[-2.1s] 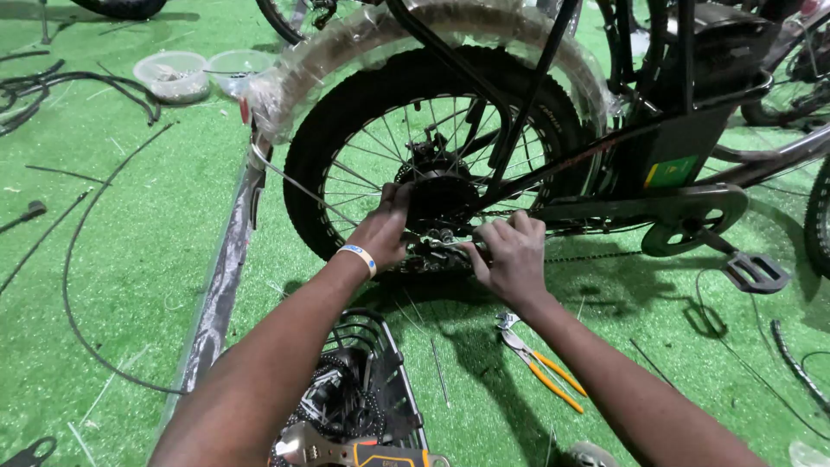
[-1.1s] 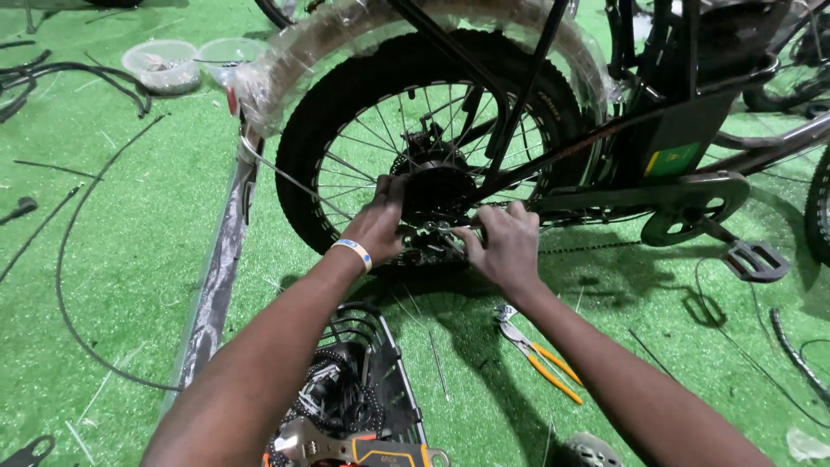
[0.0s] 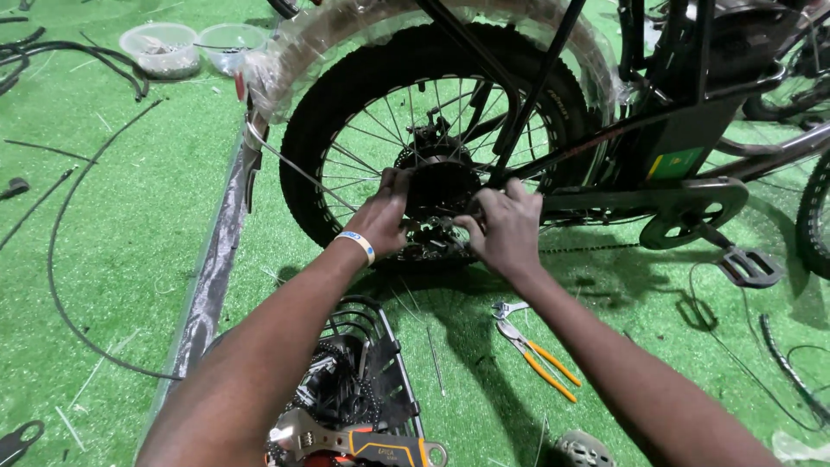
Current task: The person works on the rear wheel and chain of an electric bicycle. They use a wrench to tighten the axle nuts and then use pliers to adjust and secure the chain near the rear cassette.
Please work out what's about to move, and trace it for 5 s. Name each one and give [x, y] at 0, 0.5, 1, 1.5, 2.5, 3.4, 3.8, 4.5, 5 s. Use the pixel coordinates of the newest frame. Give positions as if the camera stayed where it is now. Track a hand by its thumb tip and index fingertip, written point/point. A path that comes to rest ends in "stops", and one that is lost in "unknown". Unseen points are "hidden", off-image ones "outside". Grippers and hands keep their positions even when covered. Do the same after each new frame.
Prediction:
left hand: [406, 225]/[408, 172] [409, 227]/[410, 189] [406, 232]/[401, 193] [409, 227]/[403, 189] [404, 227]/[407, 172] [400, 237]/[399, 212] [405, 228]/[400, 198] [408, 228]/[405, 169] [406, 225]/[406, 170]
right hand: [456, 218]/[477, 207] [477, 216]/[478, 210] [442, 207]/[443, 211] [435, 204]/[435, 206] [459, 214]/[465, 210] [403, 210]/[413, 209] [430, 201]/[437, 202] [461, 225]/[481, 222] [467, 229]/[469, 200]

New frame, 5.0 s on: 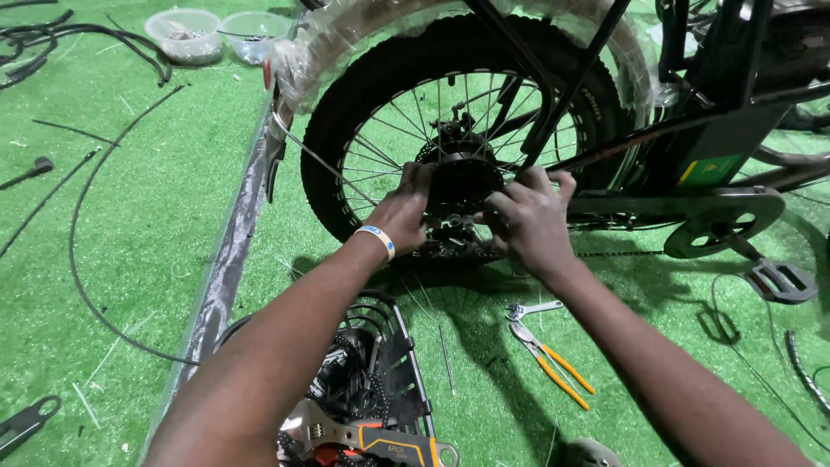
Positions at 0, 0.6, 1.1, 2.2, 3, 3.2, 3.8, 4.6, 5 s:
silver ring spanner: [480, 218] [477, 219] [510, 215] [519, 293] [525, 300] [528, 304] [496, 302] [446, 352] [446, 352]
left hand: [424, 224]/[427, 168] [417, 224]/[422, 168] [429, 227]/[433, 188] [442, 233]/[439, 209] [436, 232]/[437, 228] [429, 231]/[432, 230] [440, 253]/[435, 223] [444, 288]/[444, 265] [438, 293]/[442, 271]
right hand: [487, 232]/[492, 202] [484, 233]/[491, 204] [507, 214]/[526, 205] [518, 301]/[504, 318] [521, 305]/[503, 318] [524, 310]/[507, 321] [492, 310]/[483, 320] [516, 262]/[497, 269] [525, 246]/[517, 246]

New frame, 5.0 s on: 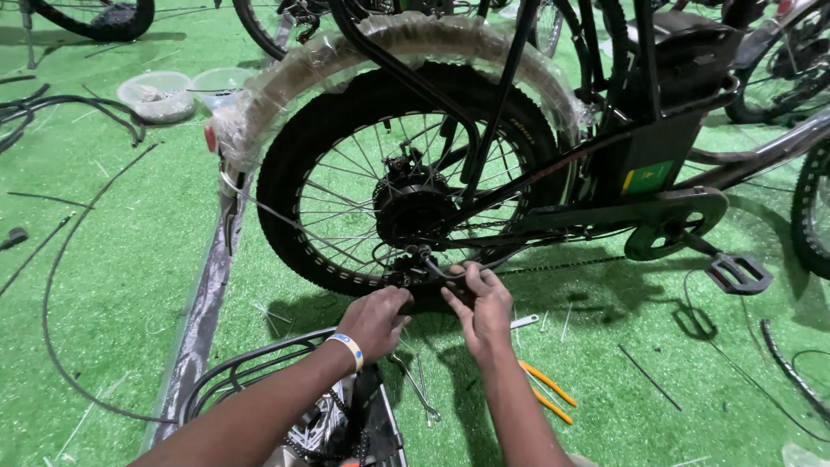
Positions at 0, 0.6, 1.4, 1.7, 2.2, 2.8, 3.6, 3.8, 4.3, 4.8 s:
white zip tie: hidden hidden hidden hidden hidden [548, 254] [565, 252] [564, 260] [532, 247] [539, 247]
gray bike cable: [467, 274] [465, 275] [465, 275] [465, 275] [465, 275] [476, 273] [473, 255] stops
left hand: [404, 319]/[406, 296] [393, 330]/[396, 311] [282, 435]/[290, 410] [291, 395]/[289, 396] [389, 324]/[385, 313] [462, 270]/[455, 279] [464, 244]/[478, 260] [464, 245]/[476, 260] [467, 246]/[477, 265] [472, 250]/[474, 256]
right hand: [475, 263]/[469, 264] [485, 291]/[475, 298] [347, 348]/[346, 343] [365, 344]/[362, 340] [399, 341]/[394, 321] [503, 252]/[500, 251] [527, 233]/[538, 241] [526, 247]/[533, 253] [497, 239]/[493, 248] [496, 245]/[503, 259]

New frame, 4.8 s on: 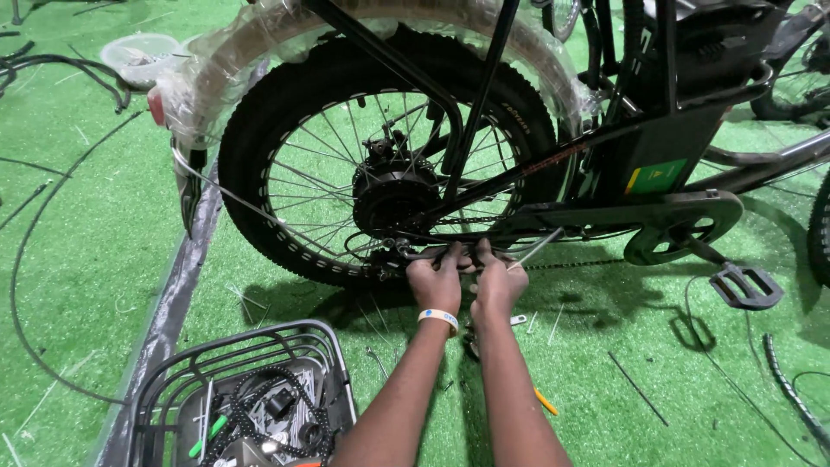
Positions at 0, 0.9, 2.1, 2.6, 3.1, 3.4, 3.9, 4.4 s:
white zip tie: [533, 249] [548, 271] [542, 257] [543, 245] [518, 251] [517, 249] [516, 245] hidden
gray bike cable: [451, 257] [451, 253] [456, 249] [461, 252] [454, 251] [454, 251] [447, 239] [455, 263]
left hand: [458, 247]/[461, 254] [469, 245]/[463, 249] [470, 243]/[463, 248] [466, 242]/[470, 252] [459, 234]/[461, 246] [456, 237]/[458, 249] [459, 228]/[440, 245] [462, 252]/[454, 258]
right hand: [486, 243]/[493, 259] [526, 274]/[505, 272] [522, 263]/[523, 269] [526, 241]/[510, 256] [506, 243]/[505, 251] [505, 244]/[500, 263] [495, 239]/[499, 250] [500, 250]/[500, 258]

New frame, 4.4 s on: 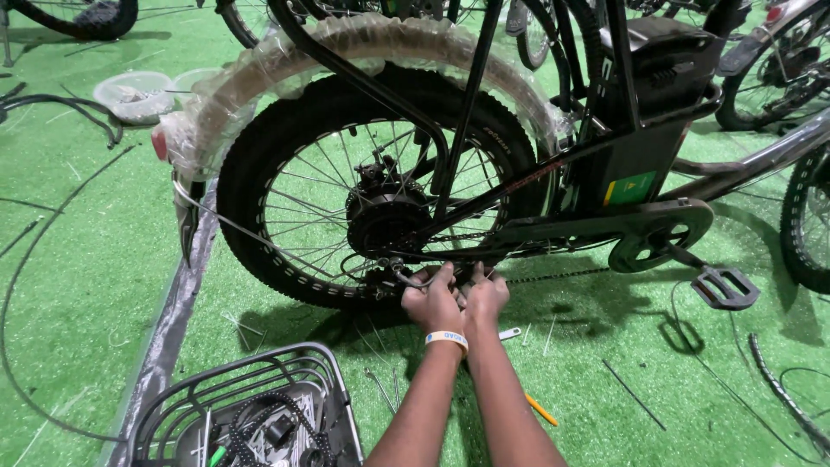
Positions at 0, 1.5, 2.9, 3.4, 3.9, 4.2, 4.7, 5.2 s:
orange-handled pliers: [534, 406] [534, 406] [581, 287] [605, 255] [616, 252] [614, 250] [611, 259] [612, 253]
gray bike cable: [441, 278] [455, 293] stops
left hand: [446, 266]/[440, 273] [486, 298]/[472, 305] [532, 271]/[524, 270] [571, 260]/[575, 272] [575, 258]/[581, 266] [575, 254]/[586, 262] [588, 267]/[597, 277] [587, 264]/[600, 274]
right hand: [483, 263]/[484, 270] [483, 301]/[479, 301] [586, 312]/[599, 321] [600, 263]/[599, 273] [611, 261]/[616, 272] [611, 263]/[617, 271] [610, 285]/[611, 293] [607, 270]/[597, 279]

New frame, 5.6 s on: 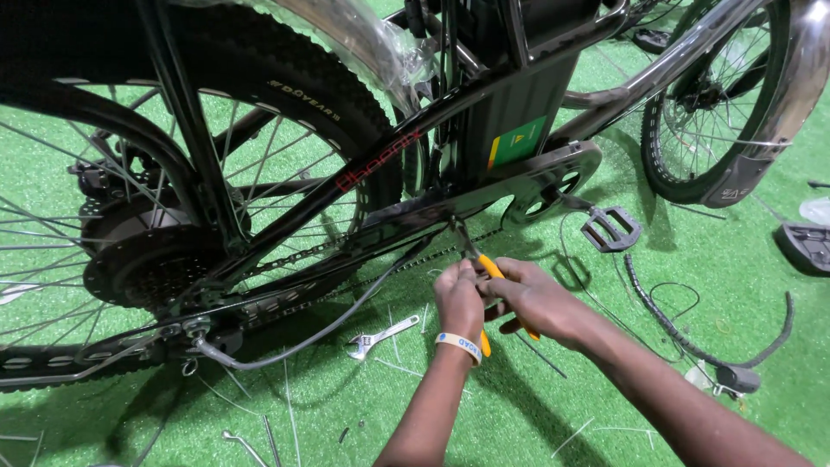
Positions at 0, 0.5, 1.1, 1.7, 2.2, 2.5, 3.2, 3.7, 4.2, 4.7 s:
left hand: [461, 264]/[480, 264] [469, 273]/[483, 259] [472, 258]/[484, 253] [477, 258]/[488, 259] [482, 260]/[484, 251] [476, 261]/[483, 248] [463, 267]/[477, 261] [473, 257]/[481, 249] [469, 263]/[479, 260] [474, 267]/[476, 267]
right hand: [481, 284]/[478, 295] [456, 278]/[474, 268] [484, 262]/[478, 276] [497, 254]/[506, 268] [480, 240]/[497, 260] [479, 265]/[483, 283] [465, 262]/[464, 286] [473, 261]/[476, 280] [491, 272]/[488, 287] [478, 304]/[504, 280]

